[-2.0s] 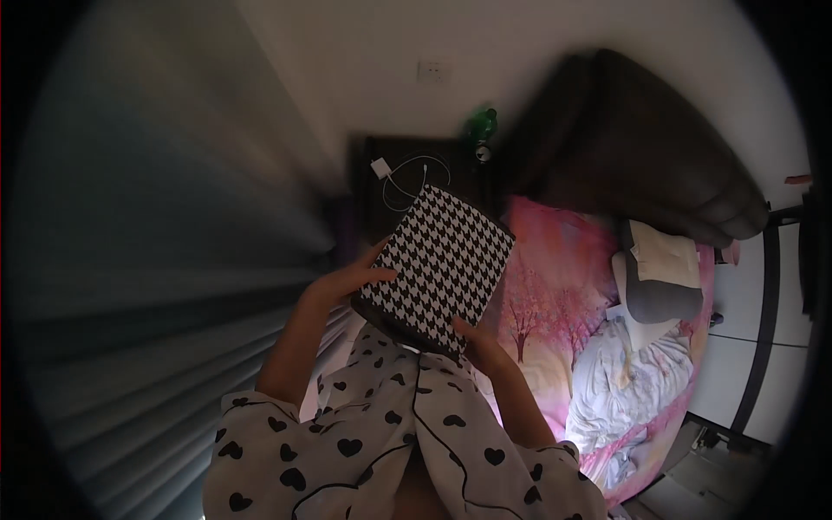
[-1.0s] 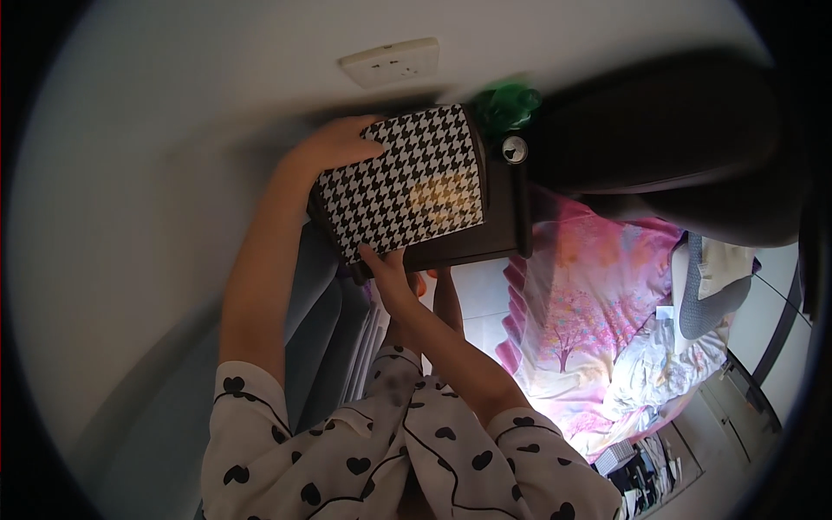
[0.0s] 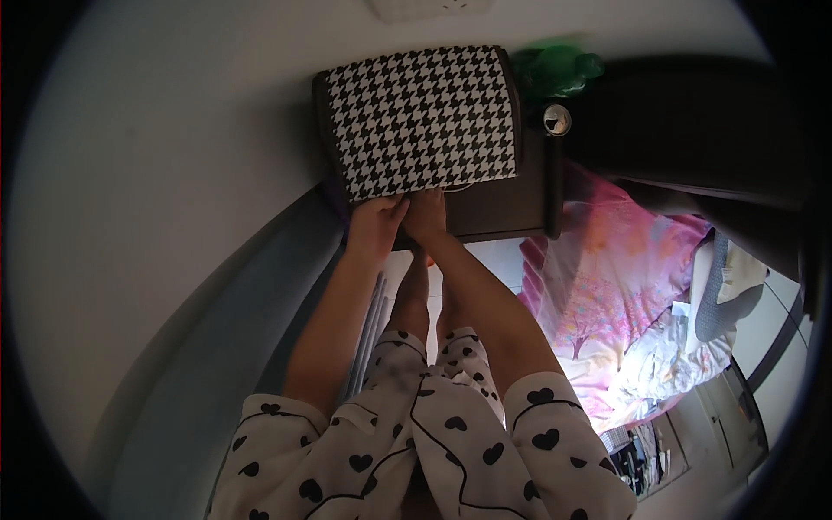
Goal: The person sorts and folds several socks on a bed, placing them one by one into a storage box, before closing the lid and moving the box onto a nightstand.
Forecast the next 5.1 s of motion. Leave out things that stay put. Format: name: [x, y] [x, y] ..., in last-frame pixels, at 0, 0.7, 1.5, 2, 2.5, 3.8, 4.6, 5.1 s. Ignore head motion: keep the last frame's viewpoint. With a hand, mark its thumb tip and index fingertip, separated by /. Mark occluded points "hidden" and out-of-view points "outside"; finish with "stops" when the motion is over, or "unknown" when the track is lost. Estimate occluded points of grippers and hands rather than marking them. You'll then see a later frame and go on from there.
houndstooth storage box: [419, 122] [424, 121] [425, 122] [435, 117] [435, 117] [435, 117] [435, 117] hidden
white charger with cable: [454, 190] [437, 206] [393, 288] [225, 400] [373, 171] outside hidden hidden
left hand: [385, 200]/[385, 180] [353, 165]/[367, 159] [355, 175]/[364, 167] [352, 205]/[373, 196] [353, 153]/[364, 145] outside/[632, 429] outside outside
right hand: [397, 202]/[413, 173] [401, 204]/[403, 191] [419, 282]/[427, 279] [359, 291]/[328, 282] [467, 160]/[450, 152] [634, 480]/[664, 417] outside outside

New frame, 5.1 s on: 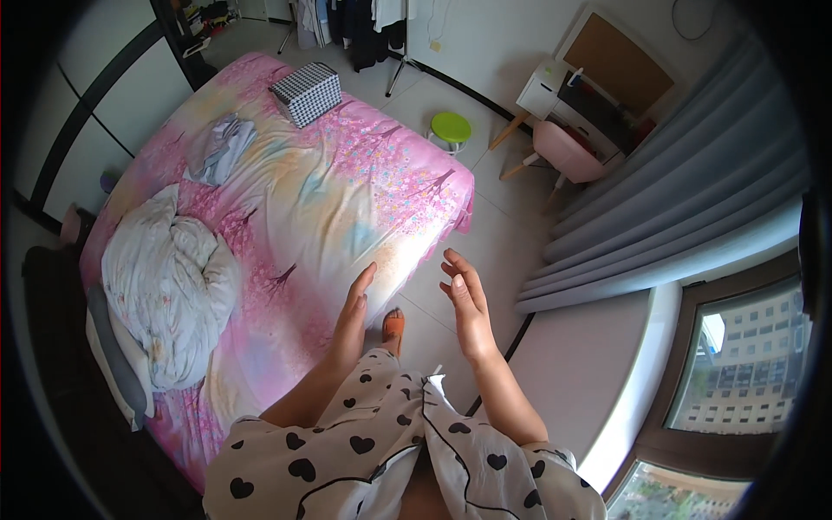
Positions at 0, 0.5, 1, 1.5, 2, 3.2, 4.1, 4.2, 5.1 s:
houndstooth storage box: [306, 94] [306, 94] [306, 94] [306, 94] [306, 94] [301, 79] [241, 4] [238, 5] [174, 35]
left hand: [363, 296]/[374, 268] [487, 136]/[476, 127] [499, 74]/[486, 74] [425, 53]/[421, 56] [352, 49]/[344, 57] [279, 94]/[278, 102] [229, 17]/[227, 22] [225, 17]/[224, 23] [173, 41]/[172, 47]
right hand: [456, 277]/[446, 256] [540, 149]/[528, 151] [524, 71]/[512, 76] [441, 44]/[432, 51] [368, 42]/[363, 52] [329, 73]/[329, 78] outside outside [179, 31]/[181, 33]

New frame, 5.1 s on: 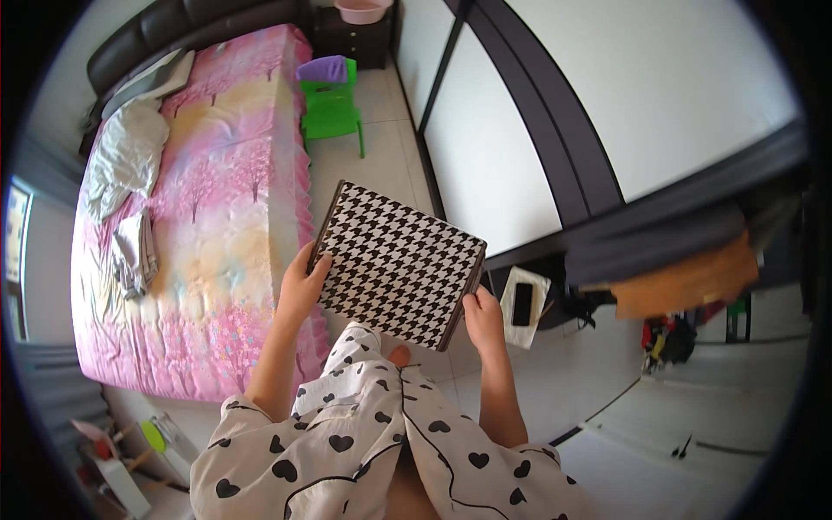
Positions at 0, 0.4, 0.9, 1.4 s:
houndstooth storage box: [397, 265] [372, 133] [393, 24] outside
left hand: [326, 257]/[323, 245] [312, 134]/[310, 135] [353, 13]/[350, 17] outside
right hand: [466, 291]/[462, 293] [437, 147]/[448, 157] [441, 41]/[436, 46] [400, 3]/[401, 8]

